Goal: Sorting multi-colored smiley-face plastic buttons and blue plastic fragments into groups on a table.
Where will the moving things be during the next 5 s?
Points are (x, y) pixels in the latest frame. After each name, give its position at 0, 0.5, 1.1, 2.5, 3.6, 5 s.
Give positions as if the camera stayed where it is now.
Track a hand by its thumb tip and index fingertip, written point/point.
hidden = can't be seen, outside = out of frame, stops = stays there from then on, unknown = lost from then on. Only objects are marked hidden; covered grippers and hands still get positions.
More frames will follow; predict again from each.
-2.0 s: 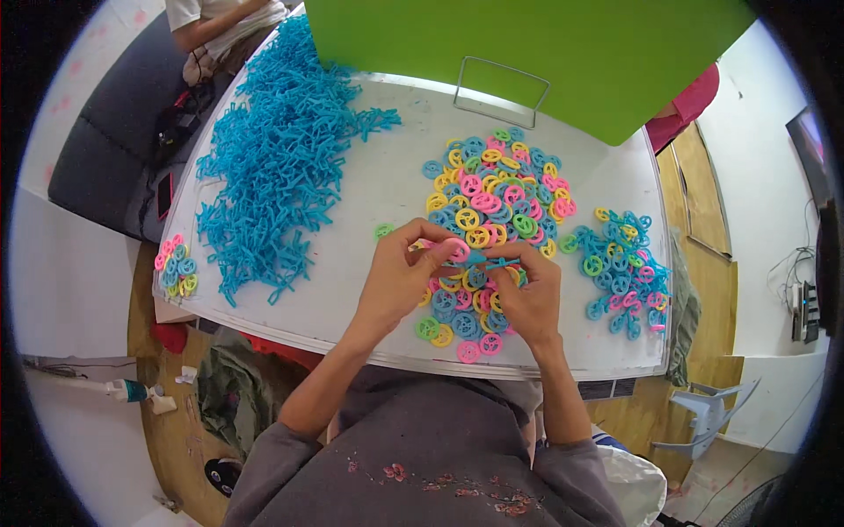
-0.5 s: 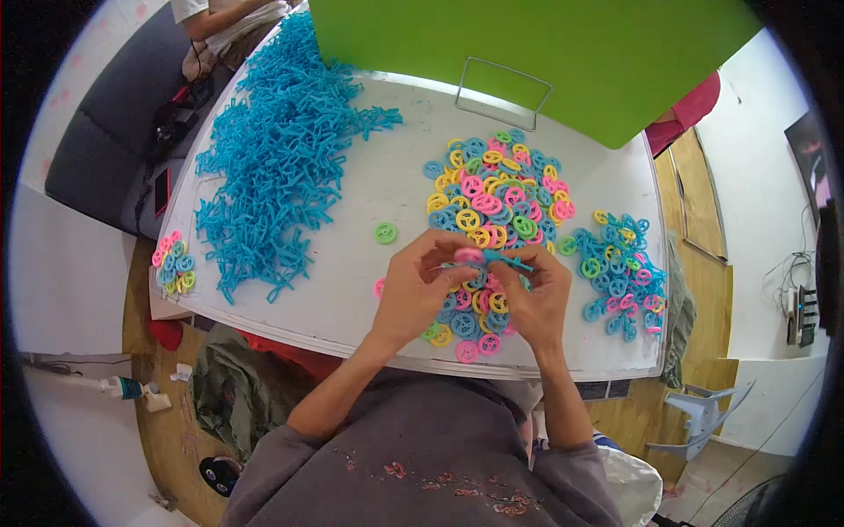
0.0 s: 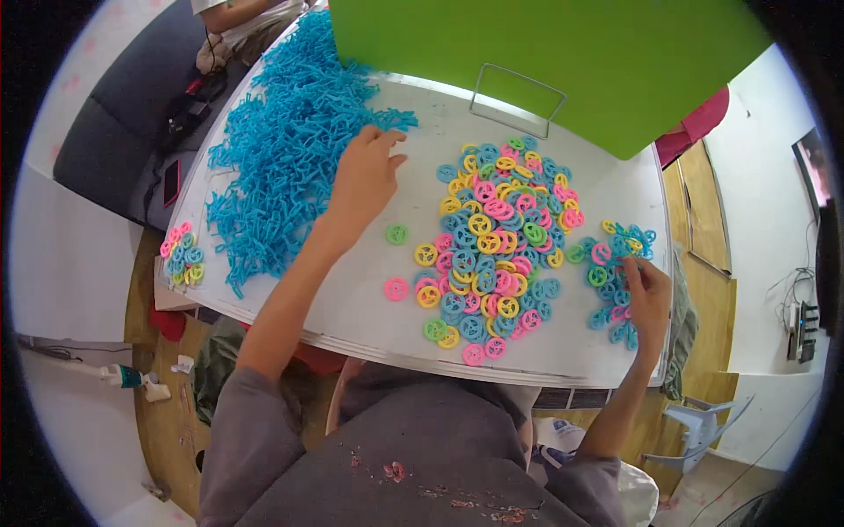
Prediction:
blue plastic toy bike frame: hidden (586, 245) (549, 258) (541, 251) (528, 264) (522, 272)
pink plastic wheel: hidden (498, 210) (531, 247) (511, 248) (504, 254) (497, 260)
left hand: (403, 161)/(407, 142) (494, 209)/(497, 193) (528, 241)/(529, 235) (510, 249)/(514, 234) (498, 253)/(503, 238) (500, 262)/(507, 250)
right hand: (624, 265)/(623, 262) (590, 252)/(589, 245) (545, 262)/(543, 243) (526, 261)/(528, 245) (519, 262)/(520, 259) (529, 281)/(534, 250)

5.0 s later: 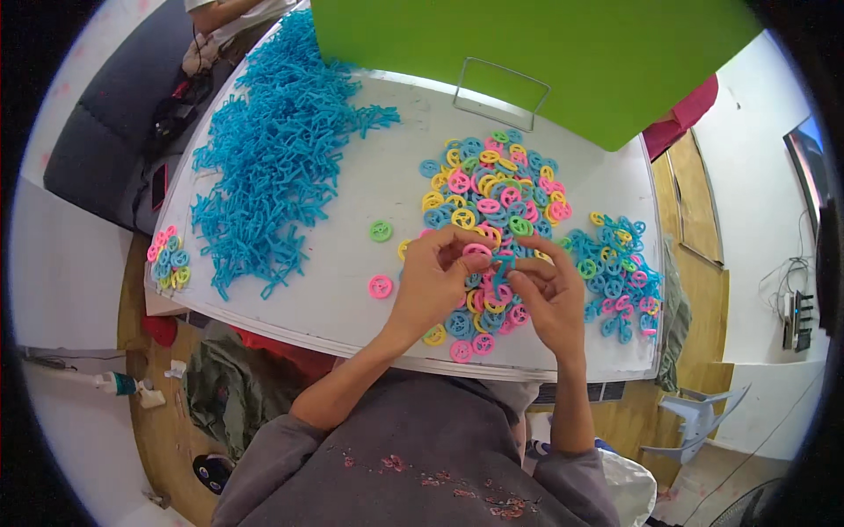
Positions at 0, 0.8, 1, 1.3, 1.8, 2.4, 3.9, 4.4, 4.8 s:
blue plastic toy bike frame: (504, 265) (625, 247) hidden hidden hidden hidden hidden hidden hidden
blue plastic toy bike frame: hidden hidden hidden (339, 210) (488, 259) (498, 266) (504, 261) (501, 258) (498, 265)
blue plastic wheel: hidden hidden hidden hidden hidden (446, 246) (472, 258) stops
left hand: (480, 256)/(487, 244) (323, 212)/(321, 188) (329, 205)/(327, 188) (342, 202)/(336, 194) (448, 254)/(444, 239) (435, 252)/(437, 233) (461, 257)/(464, 249) (458, 255)/(462, 245) (454, 255)/(465, 244)
right hand: (511, 274)/(515, 243) (625, 250)/(627, 240) (626, 248)/(628, 238) (610, 252)/(617, 236) (498, 276)/(502, 259) (496, 275)/(499, 261) (484, 263)/(482, 258) (484, 256)/(483, 253) (480, 267)/(488, 253)

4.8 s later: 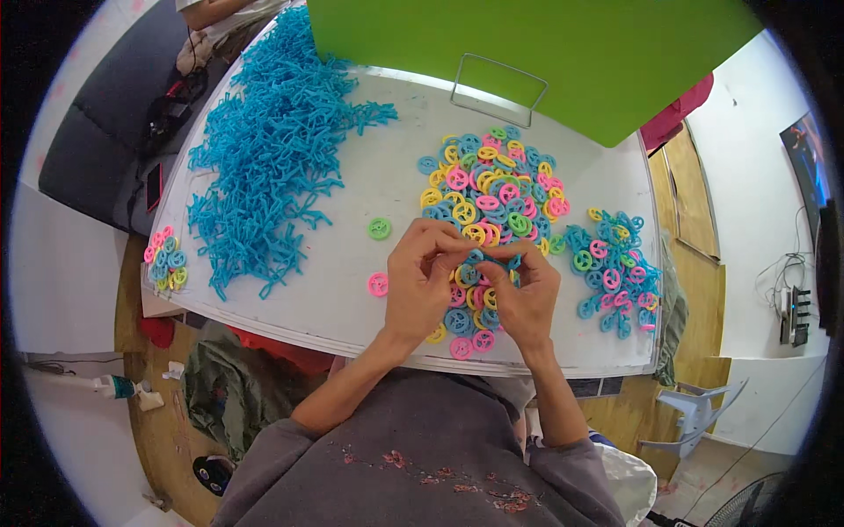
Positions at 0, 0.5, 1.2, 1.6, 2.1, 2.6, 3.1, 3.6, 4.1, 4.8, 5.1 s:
blue plastic toy bike frame: (501, 262) (503, 276) (517, 254) (505, 249) (498, 256) (496, 265) (492, 265) (483, 260) stops
blue plastic wheel: (473, 257) (475, 273) (517, 282) hidden hidden hidden hidden hidden hidden hidden hidden
blue plastic wheel: hidden hidden hidden (439, 245) (466, 241) (471, 254) (470, 253) (458, 250) stops
left hand: (458, 253)/(468, 242) (462, 275)/(478, 256) (462, 275)/(462, 261) (433, 249)/(429, 232) (456, 240)/(456, 225) (463, 255)/(467, 240) (464, 256)/(469, 236) (451, 248)/(456, 235) stops
right hand: (483, 265)/(491, 251) (491, 276)/(497, 260) (532, 251)/(524, 233) (509, 251)/(509, 235) (502, 257)/(504, 245) (491, 267)/(492, 252) (489, 269)/(490, 254) (477, 266)/(480, 257) (476, 263)/(481, 248) stops

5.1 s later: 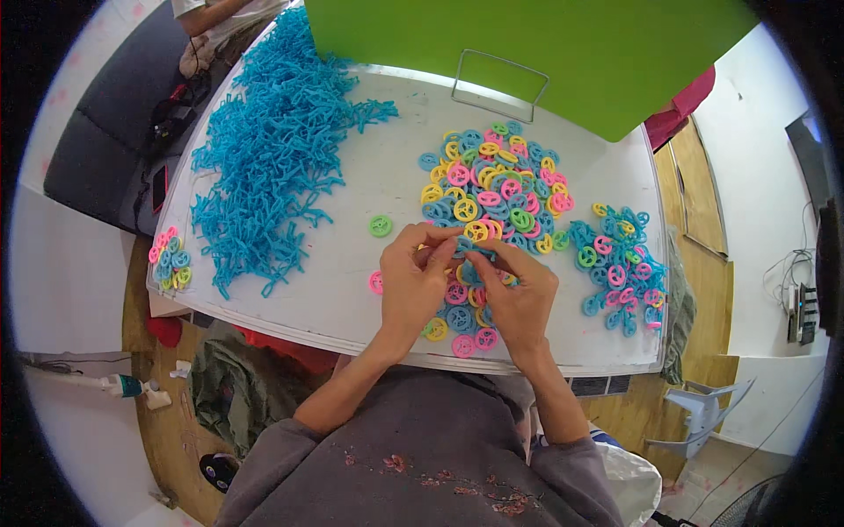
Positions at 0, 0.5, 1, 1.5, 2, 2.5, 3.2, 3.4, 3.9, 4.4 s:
blue plastic toy bike frame: (484, 253) (492, 264) (488, 253) (635, 240) hidden hidden hidden hidden hidden hidden
blue plastic toy bike frame: hidden hidden hidden (339, 188) (474, 250) (512, 252) (492, 265) (496, 260) (502, 248) (505, 256)
blue plastic wheel: hidden hidden hidden hidden hidden (440, 226) (462, 250) (466, 251) (475, 250) (469, 246)
left hand: (450, 243)/(457, 234) (459, 262)/(469, 247) (464, 254)/(465, 242) (337, 193)/(340, 174) (448, 230)/(446, 224) (432, 234)/(436, 211) (455, 250)/(458, 241) (454, 253)/(459, 242) (457, 246)/(465, 237) (458, 248)/(467, 232)
right hand: (477, 258)/(482, 243) (491, 269)/(488, 246) (489, 275)/(493, 247) (635, 246)/(638, 234) (499, 266)/(511, 236) (503, 255)/(509, 241) (492, 274)/(490, 256) (490, 269)/(489, 256) (493, 255)/(488, 245) (497, 258)/(499, 245)

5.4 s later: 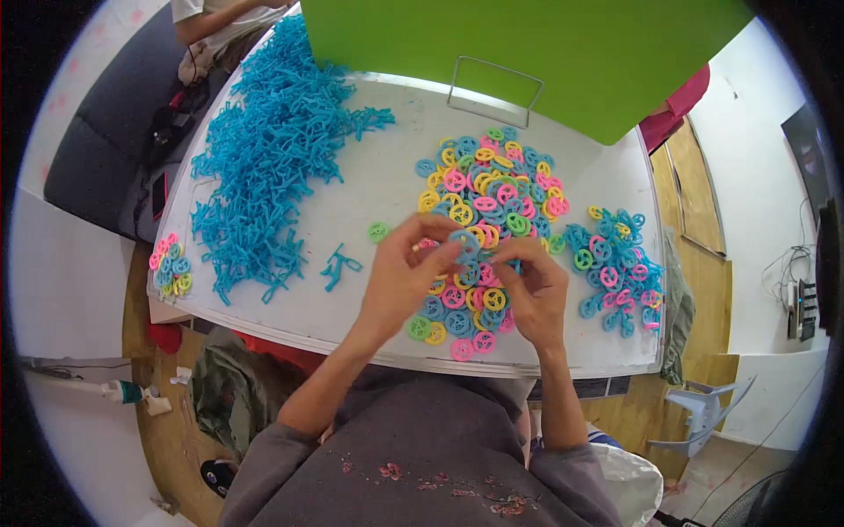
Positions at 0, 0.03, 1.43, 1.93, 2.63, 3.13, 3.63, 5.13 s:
blue plastic toy bike frame: (508, 263) (507, 265) (500, 259) (499, 261) (497, 263) (524, 257) (631, 237) hidden
blue plastic wheel: (463, 245) (468, 250) (472, 259) (474, 252) (473, 256) (498, 257) hidden hidden
blue plastic toy bike frame: (339, 265) (339, 265) (339, 265) (339, 265) (339, 265) (339, 265) (342, 276) (414, 272)
left hand: (455, 245)/(451, 227) (459, 249)/(457, 231) (462, 256)/(464, 247) (464, 250)/(466, 238) (458, 251)/(460, 240) (465, 268)/(463, 238) (339, 263)/(341, 243) (400, 251)/(408, 241)
right hand: (501, 266)/(500, 253) (498, 269)/(497, 256) (488, 264)/(487, 252) (489, 262)/(493, 252) (488, 264)/(494, 251) (533, 263)/(539, 240) (628, 235)/(629, 222) (550, 265)/(553, 244)

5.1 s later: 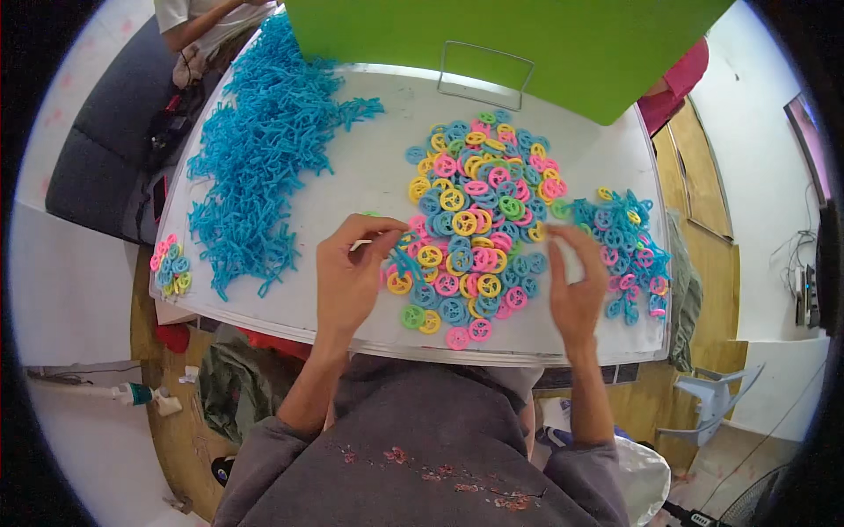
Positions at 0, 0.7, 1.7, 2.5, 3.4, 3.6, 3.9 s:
blue plastic toy bike frame: (404, 260) (471, 300) (511, 257) (507, 266) (494, 253) stops
left hand: (390, 239)/(397, 228) (468, 286)/(474, 268) (476, 251)/(478, 238) (471, 252)/(477, 236) (462, 243)/(475, 226) (464, 244)/(475, 229) (454, 246)/(468, 230)
right hand: (547, 249)/(549, 226) (476, 295)/(481, 263) (509, 258)/(508, 247) (492, 269)/(495, 253) (486, 255)/(487, 247) (486, 253)/(486, 249) (479, 255)/(484, 249)

